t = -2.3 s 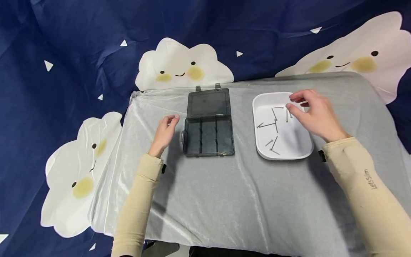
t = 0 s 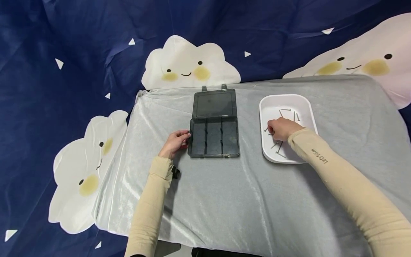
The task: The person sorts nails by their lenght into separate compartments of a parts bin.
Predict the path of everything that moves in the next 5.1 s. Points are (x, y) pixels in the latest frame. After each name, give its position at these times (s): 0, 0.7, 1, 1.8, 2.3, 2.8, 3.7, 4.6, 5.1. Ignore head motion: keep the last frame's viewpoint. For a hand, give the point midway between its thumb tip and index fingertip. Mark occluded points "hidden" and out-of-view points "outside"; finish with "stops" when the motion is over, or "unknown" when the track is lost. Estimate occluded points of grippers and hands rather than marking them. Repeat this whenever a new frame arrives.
long silver nail: hidden hidden hidden (276, 124) (280, 120) (279, 115) (252, 114) (219, 115) (212, 117)
right hand: (278, 135) (278, 135) (278, 135) (282, 127) (284, 122) (284, 118) (257, 115) (229, 117) (221, 119)

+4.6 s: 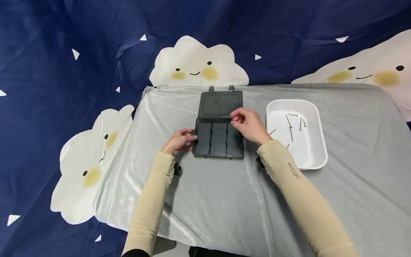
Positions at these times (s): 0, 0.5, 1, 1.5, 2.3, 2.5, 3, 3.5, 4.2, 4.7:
long silver nail: (227, 117) (220, 118) (216, 122) (217, 123) (218, 133) stops
right hand: (237, 120) (228, 121) (224, 123) (225, 124) (224, 123) (227, 120) (243, 109) (269, 101) (291, 105) (293, 118)

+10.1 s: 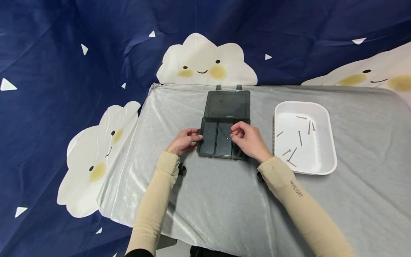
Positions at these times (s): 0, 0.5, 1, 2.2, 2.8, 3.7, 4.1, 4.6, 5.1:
long silver nail: (231, 133) (226, 138) (224, 144) (221, 151) stops
right hand: (237, 133) (232, 138) (230, 143) (242, 139) (276, 130) (305, 120) (304, 128) (304, 131) (303, 131)

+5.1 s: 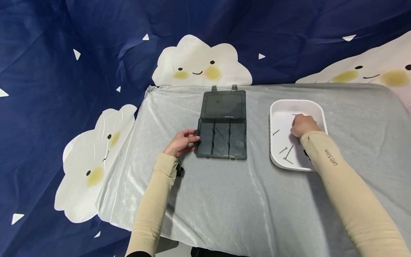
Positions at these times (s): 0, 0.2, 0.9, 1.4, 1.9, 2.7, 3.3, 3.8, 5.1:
long silver nail: (299, 139) hidden hidden hidden (296, 122) (292, 107) (273, 107) (247, 118) (221, 137)
right hand: (299, 129) (298, 129) (296, 131) (296, 131) (298, 122) (296, 106) (278, 107) (253, 118) (226, 137)

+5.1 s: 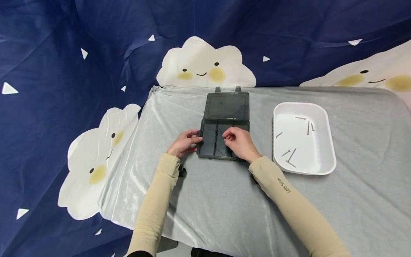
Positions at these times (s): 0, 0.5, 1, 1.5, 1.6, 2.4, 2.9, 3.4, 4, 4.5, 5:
silver nail: (308, 128) (308, 128) (308, 128) (308, 128) (308, 128) hidden hidden hidden hidden (298, 129) (296, 130)
right hand: (229, 138) (230, 140) (231, 139) (244, 131) (248, 129) (294, 106) (307, 115) (311, 126) (312, 127) (307, 131) (305, 134)

